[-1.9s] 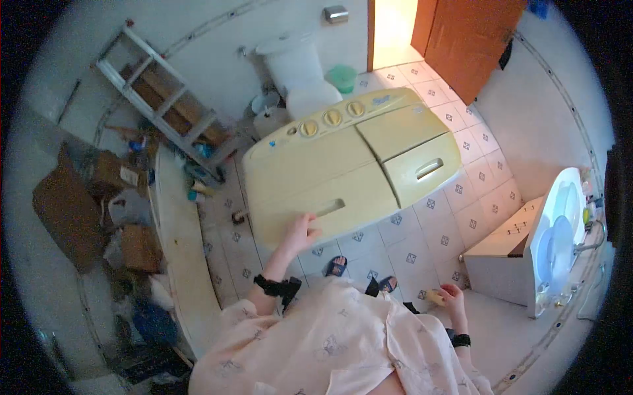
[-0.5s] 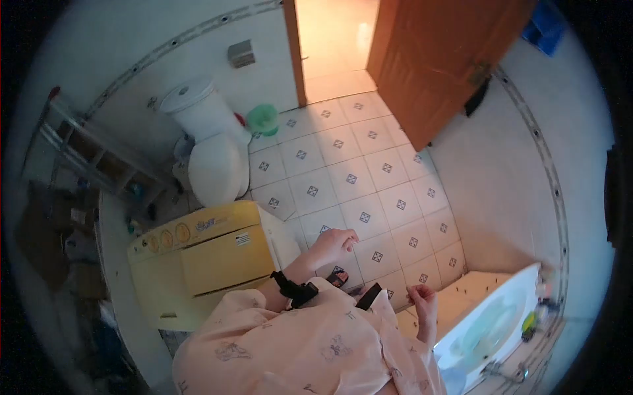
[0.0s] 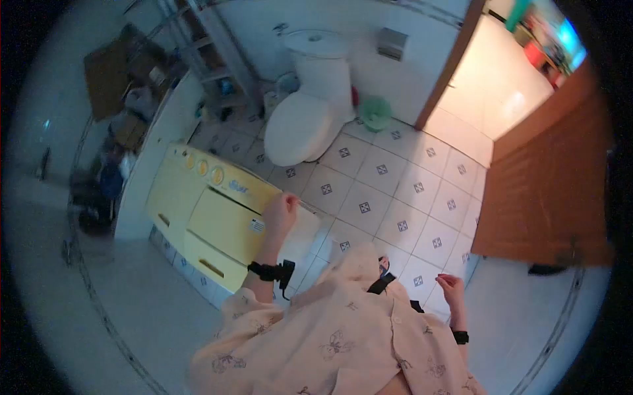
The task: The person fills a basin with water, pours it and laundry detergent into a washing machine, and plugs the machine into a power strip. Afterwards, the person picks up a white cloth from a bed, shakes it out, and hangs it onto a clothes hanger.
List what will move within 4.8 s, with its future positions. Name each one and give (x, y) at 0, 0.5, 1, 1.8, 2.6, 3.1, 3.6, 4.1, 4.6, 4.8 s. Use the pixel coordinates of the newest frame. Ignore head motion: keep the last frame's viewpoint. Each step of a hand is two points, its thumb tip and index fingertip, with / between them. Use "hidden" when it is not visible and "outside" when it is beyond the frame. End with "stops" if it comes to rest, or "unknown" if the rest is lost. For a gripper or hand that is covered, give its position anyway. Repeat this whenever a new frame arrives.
cream power plug with cord: hidden hidden hidden hidden (173, 129) (241, 45) (449, 37) (524, 95) (494, 71) (480, 69)
left hand: (298, 202)/(296, 200) (269, 169)/(261, 167) (264, 156)/(246, 162) (250, 155)/(242, 159) (248, 162)/(243, 165) (268, 175)/(266, 175) (367, 127)/(362, 128) (451, 103)/(447, 101) (489, 76)/(486, 75) (479, 70)/(476, 68)
right hand: (438, 279)/(439, 278) (442, 194)/(442, 192) (410, 120)/(409, 119) (188, 138)/(189, 144) (171, 127)/(174, 131) (245, 42)/(238, 47) (452, 37)/(447, 40) (519, 90)/(519, 94) (492, 68)/(491, 72) (479, 66)/(478, 70)

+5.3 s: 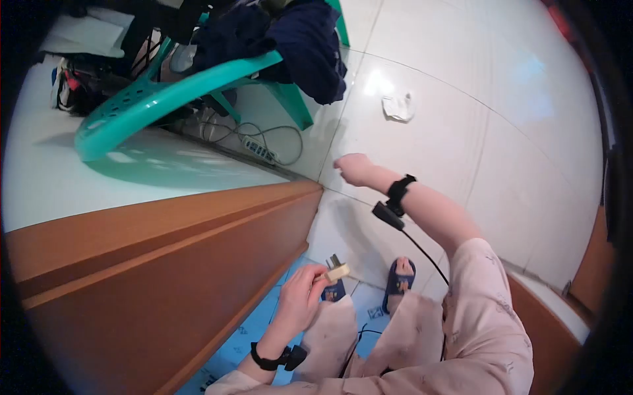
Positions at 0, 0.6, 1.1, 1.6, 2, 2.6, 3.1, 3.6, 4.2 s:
cream power plug with cord: (338, 272) (339, 222) (341, 223) (343, 219) (378, 203) (394, 191) (407, 205) (396, 199) (364, 196)
white power strip with blue sockets: (259, 150) (259, 150) (295, 162) (334, 165) (389, 181) (389, 181) (389, 181) (357, 198) (352, 197)
left hand: (323, 279)/(321, 272) (327, 228)/(328, 222) (331, 230)/(332, 226) (337, 228)/(337, 228) (368, 210)/(371, 211) (372, 195)/(370, 192) (394, 190)/(402, 176) (358, 208)/(360, 202) (360, 210)/(342, 196)
right hand: (346, 175)/(337, 169) (328, 158)/(325, 156) (310, 156)/(305, 148) (350, 175)/(346, 160) (387, 213)/(385, 199) (390, 194)/(397, 192) (403, 210)/(409, 206) (395, 203)/(399, 198) (367, 200)/(364, 190)

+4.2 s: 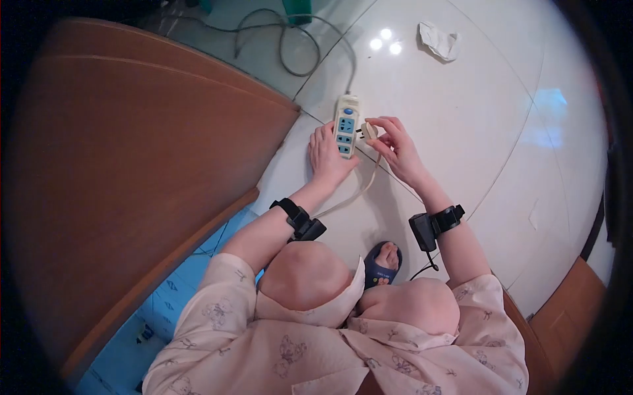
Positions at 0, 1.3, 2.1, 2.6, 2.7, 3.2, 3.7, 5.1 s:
cream power plug with cord: (369, 131) (351, 124) stops
crumpled white tissue: (438, 41) (438, 41) (438, 41) (438, 41) (438, 41) (438, 41) (438, 41) (457, 104)
left hand: (353, 156)/(330, 127) (346, 159)/(339, 121) (355, 126)/(342, 122) (352, 126)/(341, 121) (348, 125)/(339, 120) (327, 171)/(316, 153) (327, 172)/(317, 152) (294, 188)/(290, 186)
right hand: (373, 140)/(371, 123) (358, 139)/(355, 127) (358, 132)/(375, 125) (355, 128)/(376, 112) (361, 129)/(379, 112) (384, 132)/(368, 114) (372, 136)/(370, 132) (451, 116)/(458, 110)

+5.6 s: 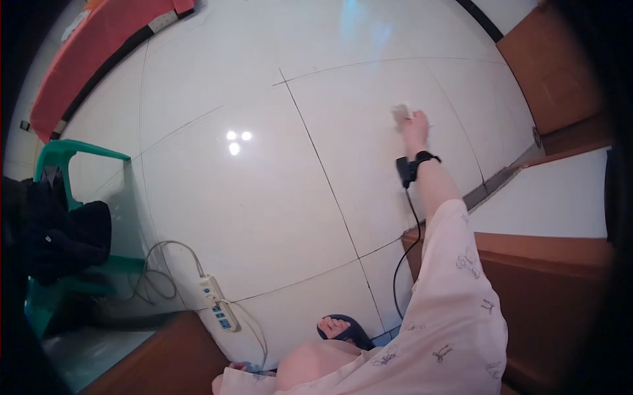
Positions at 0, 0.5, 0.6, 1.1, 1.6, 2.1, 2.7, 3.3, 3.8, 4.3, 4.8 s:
crumpled white tissue: (402, 116) (372, 127) (338, 149) (279, 244) (288, 268) (193, 298) (179, 268) (237, 193) (228, 202) (234, 238) (224, 367)
left hand: (246, 364)/(242, 364) (249, 370)/(246, 369) (246, 368)/(242, 366) (238, 366)/(233, 361) (234, 360)/(229, 353) outside/(258, 394) (255, 394)/(255, 392) outside outside outside outside
right hand: (405, 120)/(407, 115) (374, 135)/(379, 128) (345, 159)/(348, 147) (289, 255)/(285, 244) (297, 259)/(289, 254) (200, 290)/(195, 285) (180, 259)/(177, 256) (243, 189)/(246, 180) (240, 193)/(237, 185) (245, 236)/(239, 231) (226, 374)/(225, 361)

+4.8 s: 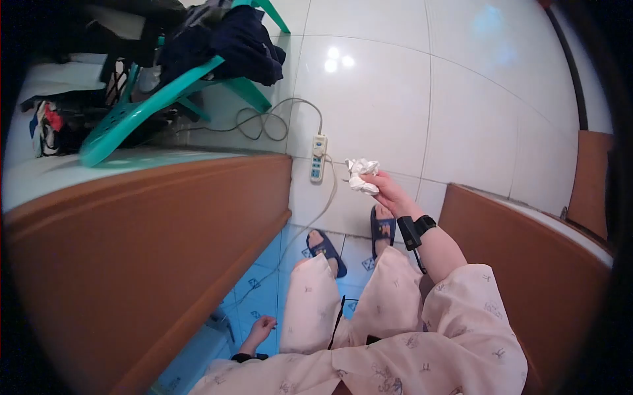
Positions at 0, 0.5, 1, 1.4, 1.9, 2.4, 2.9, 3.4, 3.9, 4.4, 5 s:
crumpled white tissue: (362, 175) (358, 349) outside (194, 337) (174, 292) hidden hidden hidden hidden hidden hidden
left hand: (275, 321)/(274, 321) (255, 384)/(255, 383) outside outside outside (239, 389)/(241, 387) outside outside (225, 22)/(242, 27) (225, 80)/(232, 82) outside
right hand: (363, 178)/(358, 174) (358, 349)/(353, 336) (297, 394)/(297, 386) (195, 330)/(203, 333) (215, 324)/(220, 323) outside outside (440, 373)/(444, 368) (554, 241)/(553, 234) (539, 80)/(538, 83) outside

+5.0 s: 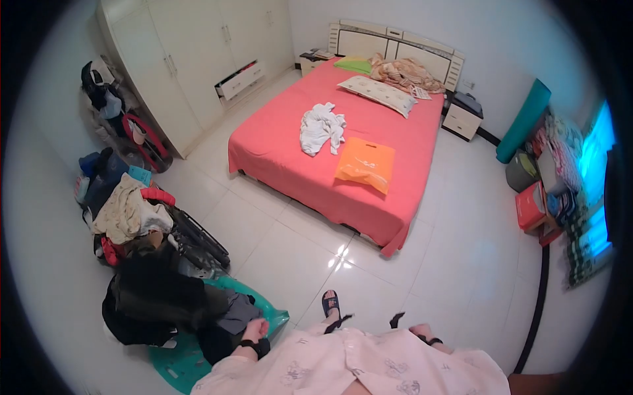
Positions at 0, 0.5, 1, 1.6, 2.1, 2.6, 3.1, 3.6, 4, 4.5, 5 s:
white cloth garment: (322, 129) (322, 129) (319, 125) (274, 82) (362, 158) (467, 287) outside hidden hidden hidden hidden
left hand: (263, 318)/(264, 320) (225, 243)/(235, 247) (218, 202)/(218, 206) (280, 126)/(281, 109) (360, 150)/(372, 150) (454, 223)/(461, 233) (519, 361)/(517, 367) unknown
right hand: (409, 326)/(409, 329) (335, 184)/(336, 186) (308, 157)/(315, 156) (274, 83)/(271, 83) (338, 214)/(366, 201) (430, 377)/(449, 379) unknown

